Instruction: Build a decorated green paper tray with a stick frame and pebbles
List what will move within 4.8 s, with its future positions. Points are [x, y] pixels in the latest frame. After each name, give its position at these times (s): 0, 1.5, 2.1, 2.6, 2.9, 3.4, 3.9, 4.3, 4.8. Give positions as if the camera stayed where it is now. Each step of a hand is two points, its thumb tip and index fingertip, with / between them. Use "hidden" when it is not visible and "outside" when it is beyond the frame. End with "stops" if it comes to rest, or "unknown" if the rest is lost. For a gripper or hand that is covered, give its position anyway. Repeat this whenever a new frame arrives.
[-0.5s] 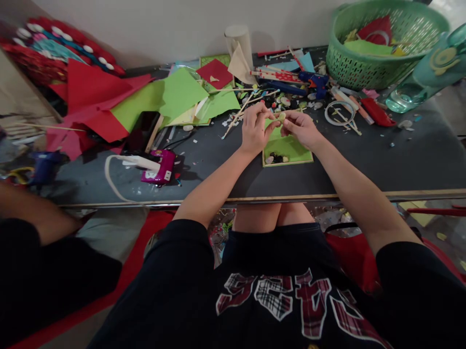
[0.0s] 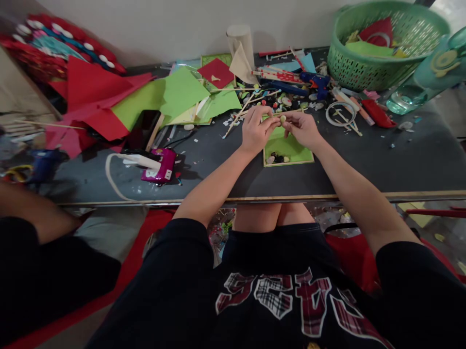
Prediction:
left hand: [280, 124]/[277, 119] [268, 113]/[269, 116] [277, 118]/[269, 121] [278, 118]/[269, 122] [271, 112]/[269, 116] [265, 114]/[271, 119] [261, 108]/[268, 110] [267, 111]/[268, 114] [280, 122]/[279, 117]

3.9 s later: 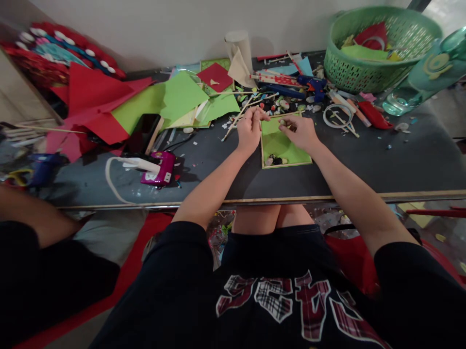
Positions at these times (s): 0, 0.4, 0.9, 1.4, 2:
left hand: [259, 111]/[266, 113] [265, 114]/[266, 117] [278, 125]/[277, 120] [282, 124]/[279, 123] [278, 121]/[277, 119]

